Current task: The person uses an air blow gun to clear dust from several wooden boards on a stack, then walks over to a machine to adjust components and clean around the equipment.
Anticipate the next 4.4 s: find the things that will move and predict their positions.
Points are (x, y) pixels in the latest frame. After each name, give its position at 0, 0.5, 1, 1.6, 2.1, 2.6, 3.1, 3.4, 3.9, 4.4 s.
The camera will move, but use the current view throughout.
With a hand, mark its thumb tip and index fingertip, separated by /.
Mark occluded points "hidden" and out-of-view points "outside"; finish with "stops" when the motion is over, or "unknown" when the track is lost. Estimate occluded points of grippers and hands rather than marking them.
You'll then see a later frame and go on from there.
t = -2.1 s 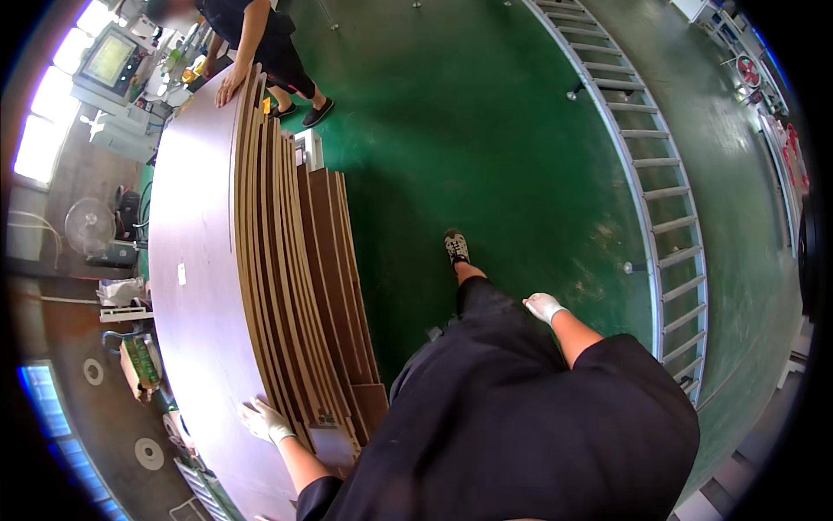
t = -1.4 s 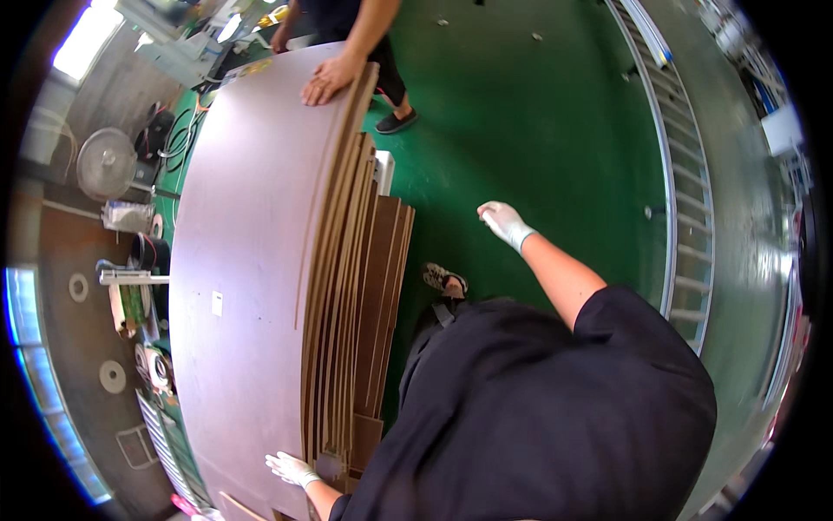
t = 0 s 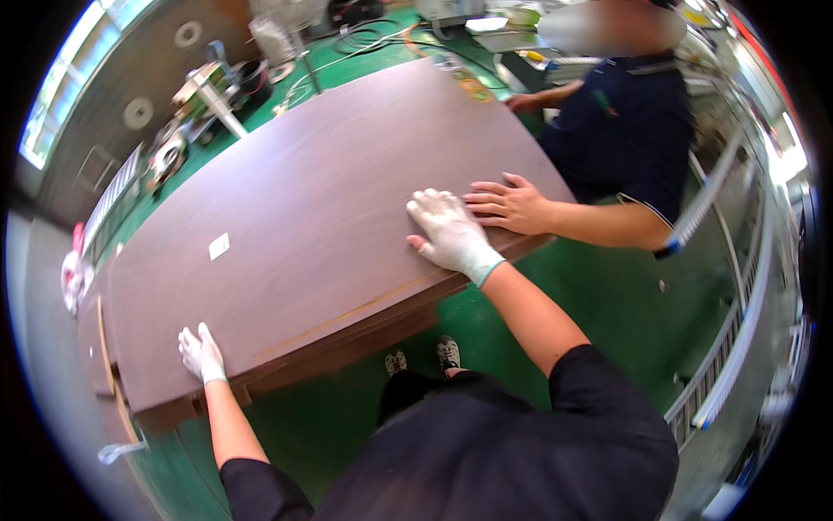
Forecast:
left hand: (201, 325)/(185, 330) (199, 323)/(182, 329) (211, 323)/(190, 323) (193, 337)/(189, 362) (203, 349)/(217, 338) (253, 370)/(266, 360) (336, 395)/(327, 393) (317, 415)/(315, 410) (262, 441)/(275, 428) (369, 329)/(359, 318)
right hand: (415, 239)/(415, 202) (420, 229)/(414, 197) (425, 201)/(454, 160) (585, 231)/(583, 224) (484, 239)/(465, 231) (512, 251)/(492, 254) (525, 301)/(512, 303) (473, 280)/(459, 270) (502, 271)/(497, 267) (550, 251)/(545, 240)

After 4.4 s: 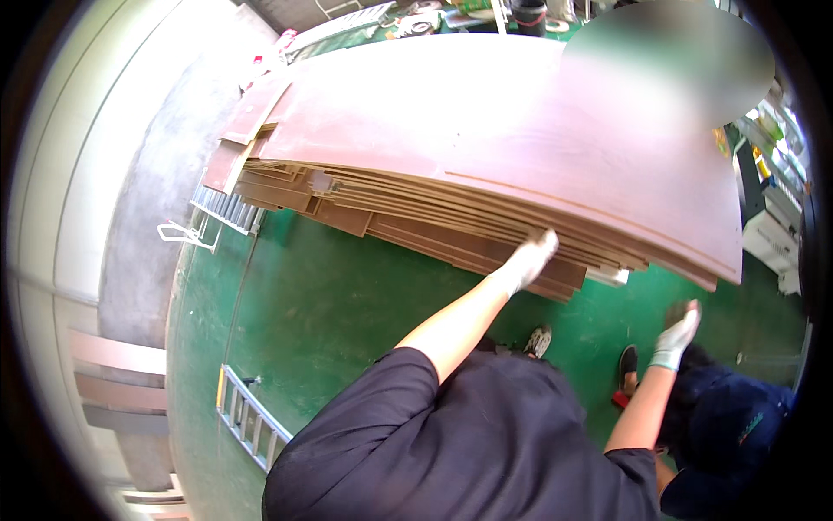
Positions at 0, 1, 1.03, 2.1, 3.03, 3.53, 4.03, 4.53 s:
left hand: (535, 239)/(525, 231) (246, 204)/(225, 185) (243, 198)/(222, 179) (251, 145)/(252, 159) (671, 235)/(790, 163) (563, 133)/(628, 86) (500, 37)/outside (602, 191)/(605, 173)
right hand: (690, 301)/(688, 293) (564, 344)/(567, 341) (562, 346)/(566, 343) (560, 345)/(576, 347) (596, 403)/(596, 405) (629, 370)/(628, 368) (586, 311)/(596, 296) (596, 381)/(607, 375)

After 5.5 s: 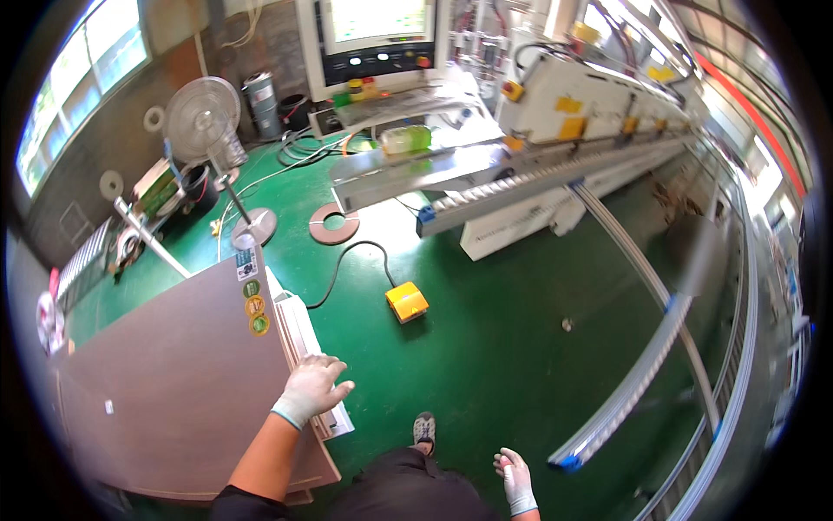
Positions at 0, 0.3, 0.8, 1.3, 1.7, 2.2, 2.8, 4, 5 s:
left hand: (347, 384)/(339, 366) (348, 355)/(337, 343) (329, 276)/(320, 272) (240, 274)/(221, 276) (223, 283)/(209, 293) (221, 282)/(208, 293) (204, 245)/(197, 253) (258, 164)/(258, 168) (279, 125)/(277, 130)
right hand: (502, 455)/(501, 449) (511, 365)/(508, 363) (432, 216)/(428, 205) (336, 230)/(330, 225) (312, 246)/(315, 247) (302, 226)/(306, 227) (290, 209)/(296, 213) (344, 151)/(348, 157) (339, 92)/(341, 95)

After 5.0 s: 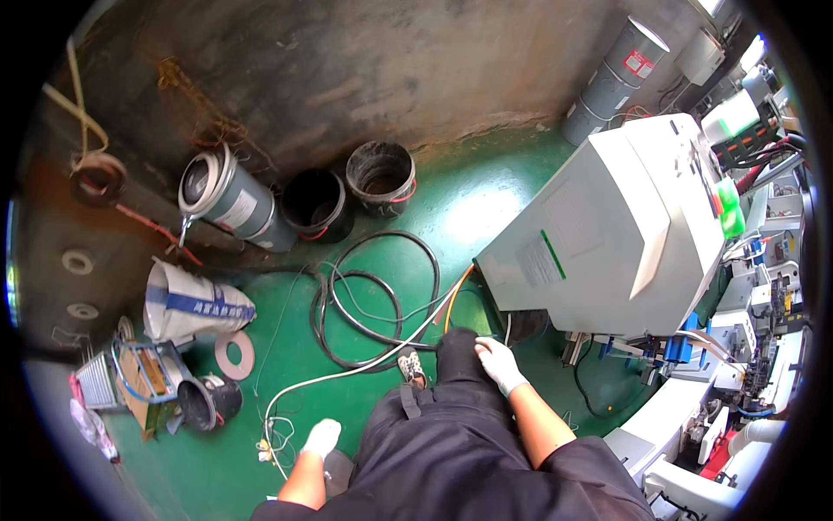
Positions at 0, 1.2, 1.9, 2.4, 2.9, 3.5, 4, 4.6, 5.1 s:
orange air blow gun with long nozzle: hidden hidden (767, 237) (767, 237) (767, 237) (767, 237) (767, 237) (766, 245) (743, 203)
left hand: (337, 424)/(335, 427) (466, 76)/(458, 81) (623, 117)/(617, 122) (688, 144)/(683, 145) (700, 122)/(699, 125) (737, 142)/(735, 145) (748, 158)/(745, 156) (749, 171)/(746, 169) (748, 172)/(745, 169)
right hand: (481, 347)/(481, 340) (576, 194)/(573, 195) (644, 159)/(642, 159) (672, 165)/(671, 163) (695, 148)/(694, 150) (719, 197)/(718, 199) (755, 243)/(761, 252) (761, 248)/(760, 252) (736, 207)/(735, 212)

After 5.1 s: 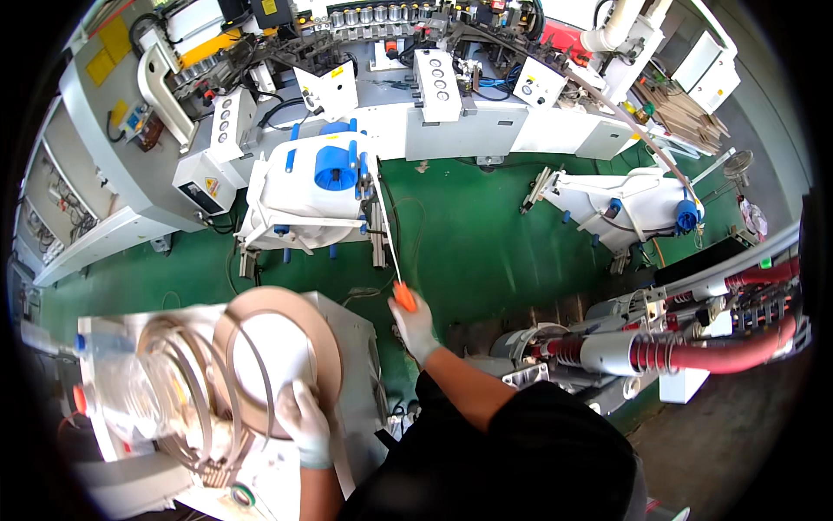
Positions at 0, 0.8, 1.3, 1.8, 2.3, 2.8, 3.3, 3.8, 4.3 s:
orange air blow gun with long nozzle: (405, 297) (500, 283) (488, 258) (527, 195) (542, 240) (559, 222) (624, 266) (707, 226) (704, 216)
thin tan air hose: hidden hidden (452, 309) (493, 252) hidden hidden hidden hidden (666, 244)
left hand: (295, 383)/(314, 396) (301, 375)/(310, 383) (295, 403)/(303, 412) (351, 214)/(347, 227) (453, 113)/(451, 119) (551, 123)/(547, 123) (622, 166)/(619, 166) (647, 191)/(641, 193) (647, 195)/(645, 201)
right hand: (391, 300)/(396, 290) (484, 276)/(490, 267) (478, 272)/(475, 273) (516, 212)/(519, 219) (529, 253)/(534, 258) (546, 229)/(547, 235) (612, 268)/(608, 270) (707, 230)/(698, 236) (707, 220)/(699, 222)

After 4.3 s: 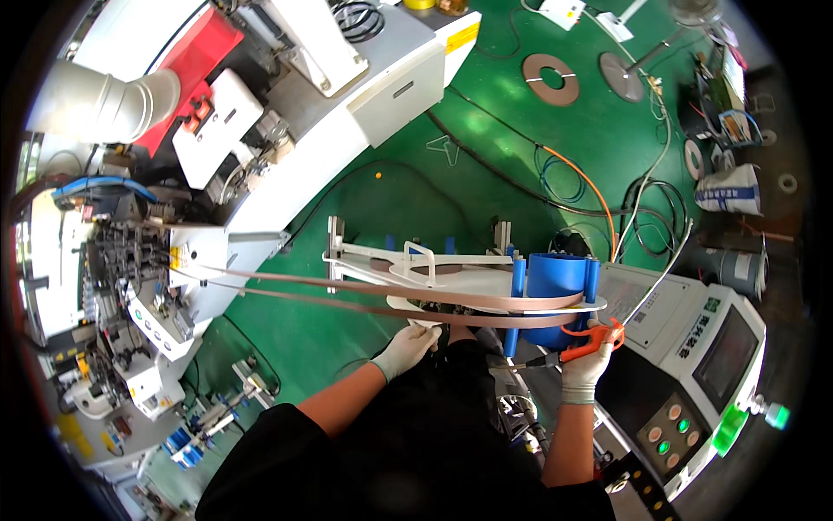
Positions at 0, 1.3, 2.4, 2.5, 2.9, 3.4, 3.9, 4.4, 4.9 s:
orange air blow gun with long nozzle: (603, 336) (633, 223) (590, 90) (586, 85) (585, 65) (586, 61) hidden hidden hidden
white edge-band reel stand with blue rollers and brown tape: (475, 287) (475, 287) (407, 260) (408, 265) (433, 272) (447, 277) (465, 283) stops
thin tan air hose: (514, 367) hidden hidden hidden (533, 233) (544, 237) (546, 234) (548, 230) (587, 242)
left hand: (437, 329)/(434, 343) (346, 297)/(346, 293) (514, 187)/(489, 191) (513, 189)/(491, 194) (523, 213)/(520, 213) (558, 245)/(551, 245) (587, 223)/(573, 227) (569, 211)/(575, 209) (646, 191)/(644, 198)
right hand: (617, 328)/(601, 319) (632, 214)/(632, 217) (587, 87)/(578, 83) (586, 80)/(577, 77) (591, 66)/(582, 66) (588, 73)/(584, 72) (584, 47)/(582, 49) (567, 8)/(566, 12) outside

